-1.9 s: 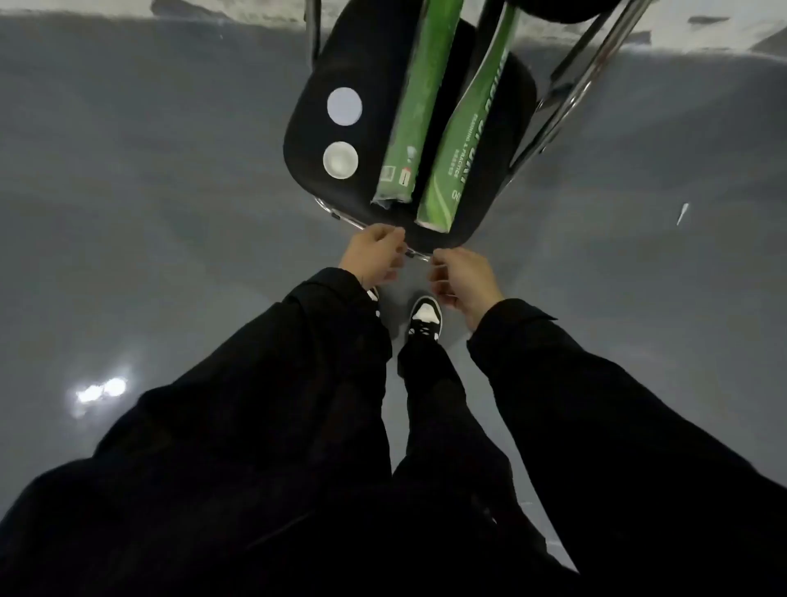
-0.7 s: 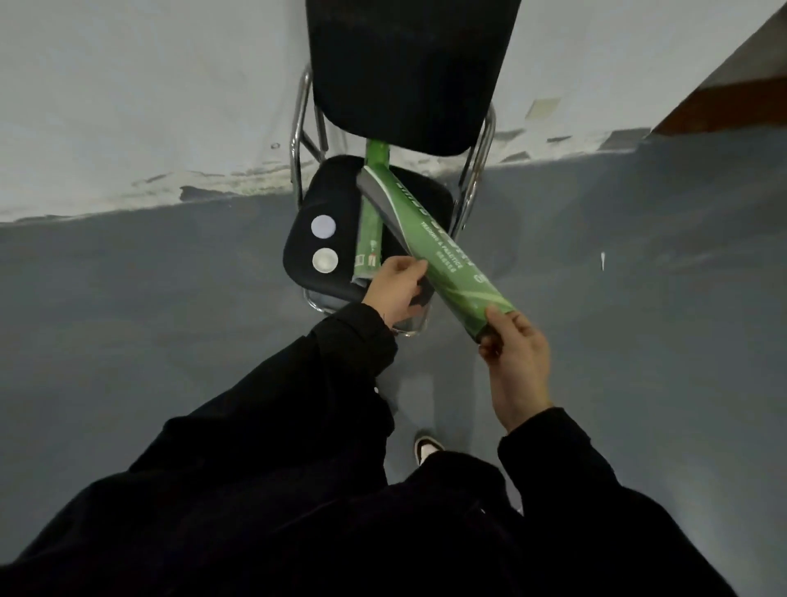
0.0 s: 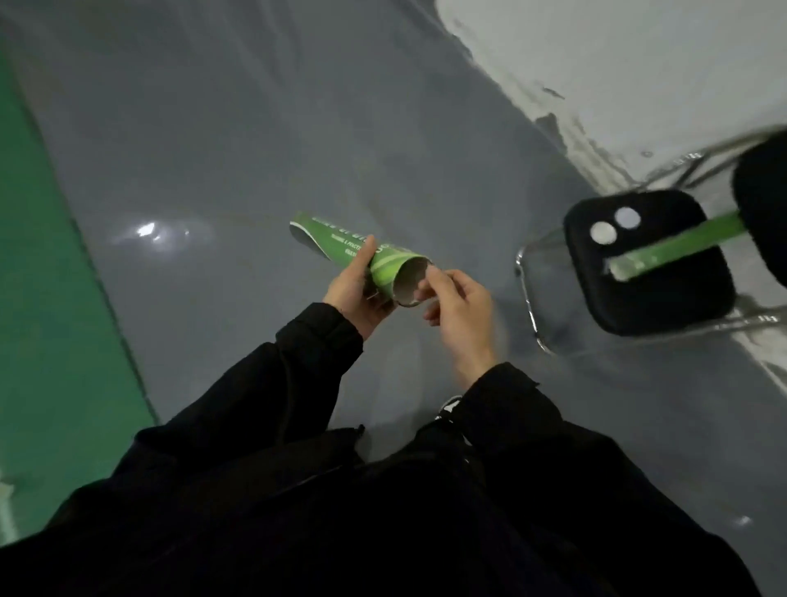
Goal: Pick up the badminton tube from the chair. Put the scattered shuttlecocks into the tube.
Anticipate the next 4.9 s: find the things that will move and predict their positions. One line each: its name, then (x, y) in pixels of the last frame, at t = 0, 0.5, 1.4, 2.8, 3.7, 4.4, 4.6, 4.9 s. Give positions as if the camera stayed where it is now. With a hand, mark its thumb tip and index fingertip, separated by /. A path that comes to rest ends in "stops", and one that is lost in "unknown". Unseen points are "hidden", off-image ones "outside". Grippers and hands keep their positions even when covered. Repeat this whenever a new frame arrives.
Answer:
green badminton tube: (363, 257) outside outside outside outside outside outside outside
left hand: (377, 239)/(397, 261) outside outside outside outside outside outside outside
right hand: (430, 273)/(422, 289) outside outside outside outside outside outside outside

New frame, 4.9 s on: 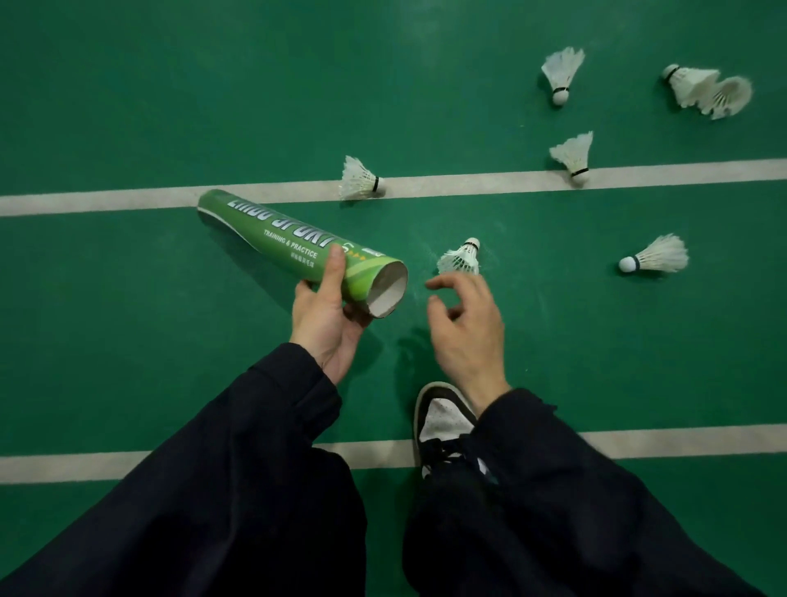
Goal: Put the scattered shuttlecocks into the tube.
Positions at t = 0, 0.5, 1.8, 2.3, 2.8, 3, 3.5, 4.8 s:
green badminton tube: (305, 249) (319, 244) (562, 79) (371, 44) (324, 69) (318, 82) (203, 114) (344, 81)
white feather shuttlecock: (460, 259) (461, 293) hidden hidden hidden hidden hidden hidden
white feather shuttlecock: (657, 256) (657, 256) (627, 267) (501, 55) (399, 71) hidden hidden hidden
left hand: (340, 248)/(337, 265) (358, 247)/(354, 262) (591, 95)/(547, 119) (406, 26)/(405, 69) (340, 43)/(367, 84) (350, 75)/(352, 111) (258, 104)/(241, 132) (384, 85)/(376, 116)
right hand: (430, 297)/(425, 282) (477, 304)/(474, 283) (640, 242)/(651, 240) (496, 88)/(494, 86) (418, 106)/(427, 63) (366, 158)/(378, 155) (352, 140)/(334, 124) (385, 147)/(403, 167)

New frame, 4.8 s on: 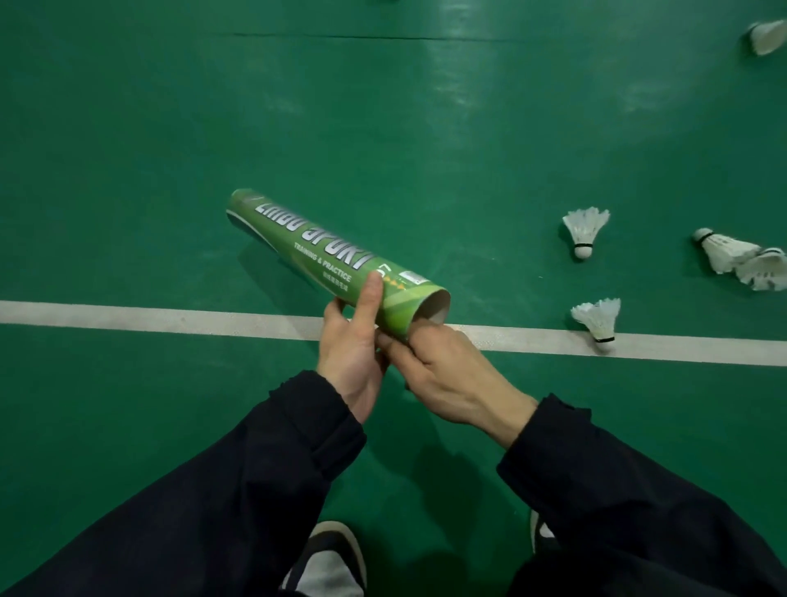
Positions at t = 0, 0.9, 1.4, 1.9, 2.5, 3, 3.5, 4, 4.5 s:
green badminton tube: (339, 261) (528, 237) (676, 200) (517, 131) (537, 146) (599, 143) (586, 126) (683, 121) (768, 102)
white feather shuttlecock: (599, 320) (663, 277) hidden hidden hidden hidden hidden hidden hidden
white feather shuttlecock: (585, 230) (585, 230) (585, 230) (585, 230) (629, 199) hidden hidden hidden hidden
white feather shuttlecock: (765, 268) (765, 268) (765, 268) (765, 268) (765, 268) (765, 268) (765, 268) (765, 268) outside
left hand: (380, 281)/(374, 286) (575, 230)/(556, 264) (715, 213)/(672, 242) (568, 145)/(517, 174) (571, 156)/(543, 187) (623, 136)/(611, 186) (614, 123)/(603, 162) (727, 134)/(656, 162) outside/(736, 143)
right hand: (376, 341)/(397, 359) (669, 315)/(680, 297) (688, 281)/(687, 283) (618, 216)/(613, 208) (622, 212)/(623, 201) (625, 209)/(623, 201) (612, 174)/(606, 172) (758, 267)/(765, 260) outside

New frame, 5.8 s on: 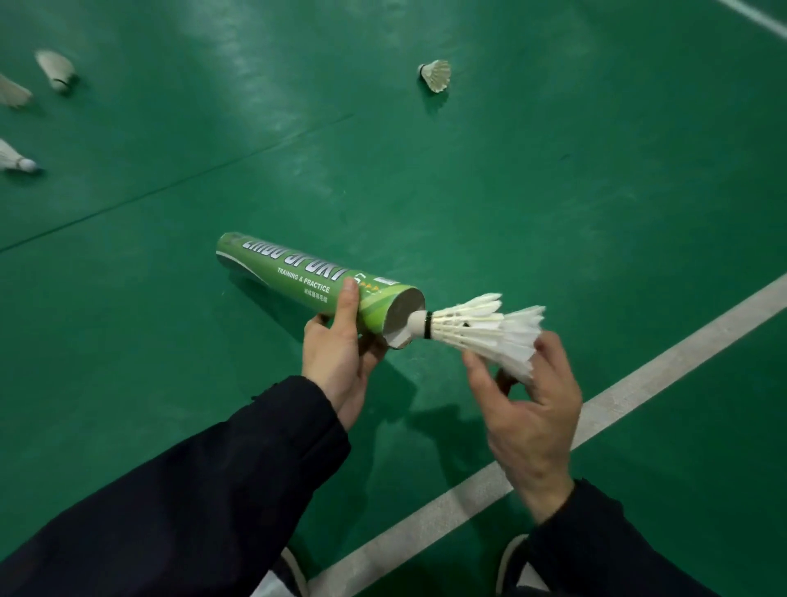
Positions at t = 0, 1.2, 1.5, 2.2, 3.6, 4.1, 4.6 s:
green badminton tube: (322, 283) (348, 291) (340, 274) (420, 123) outside outside outside
white feather shuttlecock: (435, 75) (435, 75) (435, 75) (435, 75) (435, 75) (431, 15) outside
left hand: (352, 281)/(358, 299) (389, 302)/(376, 316) (376, 282)/(372, 298) (460, 143)/(435, 165) outside/(391, 9) outside/(354, 33) outside/(389, 9)
right hand: (473, 350)/(479, 334) (403, 378)/(410, 392) (405, 352)/(400, 343) (519, 221)/(502, 183) outside (438, 6)/(438, 0) outside

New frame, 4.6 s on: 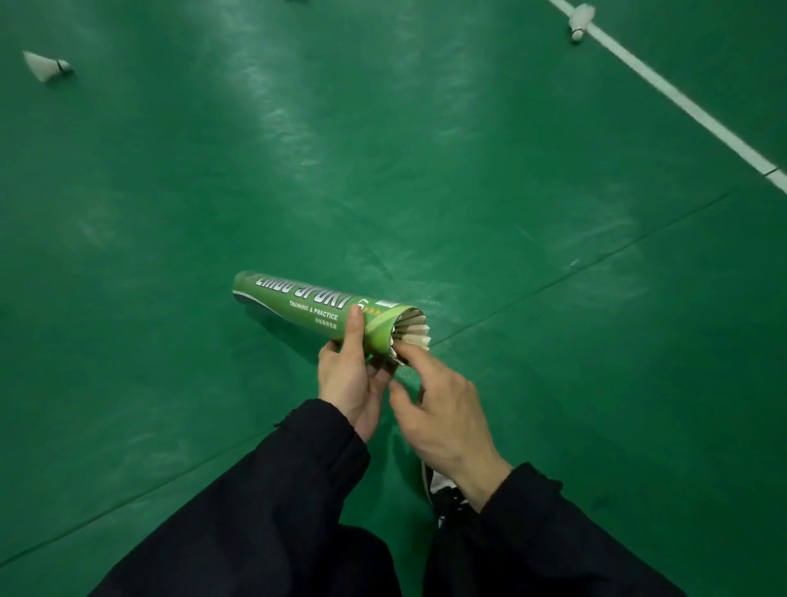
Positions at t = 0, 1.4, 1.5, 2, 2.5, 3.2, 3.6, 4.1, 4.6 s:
green badminton tube: (332, 311) hidden hidden outside outside outside outside outside outside
white feather shuttlecock: (580, 21) (580, 21) (580, 21) (580, 21) (580, 21) (584, 22) outside hidden hidden

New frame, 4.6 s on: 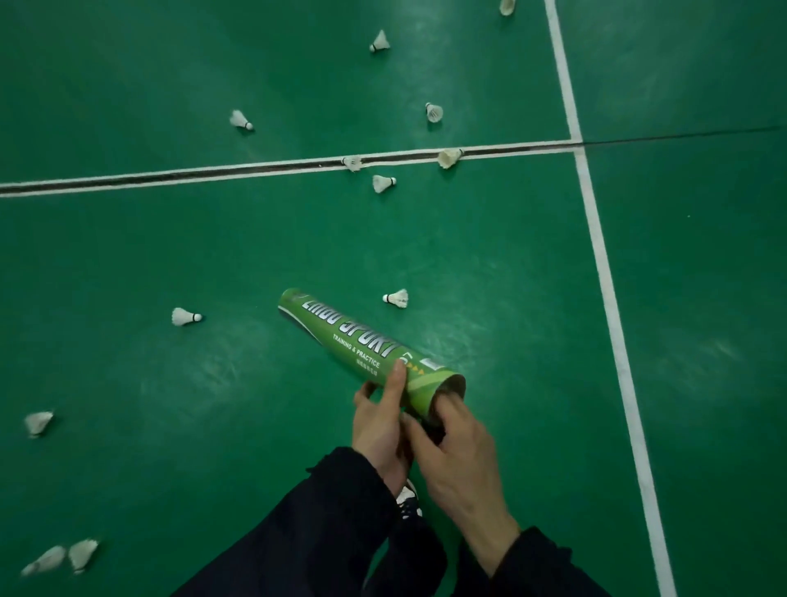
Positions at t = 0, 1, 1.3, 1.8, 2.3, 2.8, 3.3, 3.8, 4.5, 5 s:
green badminton tube: (371, 351) (341, 253) (327, 253) (292, 260) (294, 301) (286, 306) (254, 291) (253, 269) (150, 306) (22, 355)
white feather shuttlecock: (396, 298) (396, 298) (396, 298) (396, 298) (396, 298) (380, 293) (350, 258) hidden hidden hidden
left hand: (405, 367)/(400, 376) (243, 251)/(248, 265) (233, 254)/(237, 271) (280, 252)/(289, 269) (283, 292)/(289, 301) (273, 296)/(279, 308) (235, 278)/(247, 296) (223, 255)/(242, 273) (130, 317)/(160, 331) (2, 365)/(51, 376)
right hand: (407, 412)/(407, 402) (393, 244)/(395, 249) (380, 235)/(387, 238) (353, 240)/(360, 254) (386, 300)/(385, 297) (379, 294)/(377, 290) (345, 260)/(333, 248) (329, 240)/(312, 220) (218, 256)/(210, 255) (79, 281)/(80, 288)

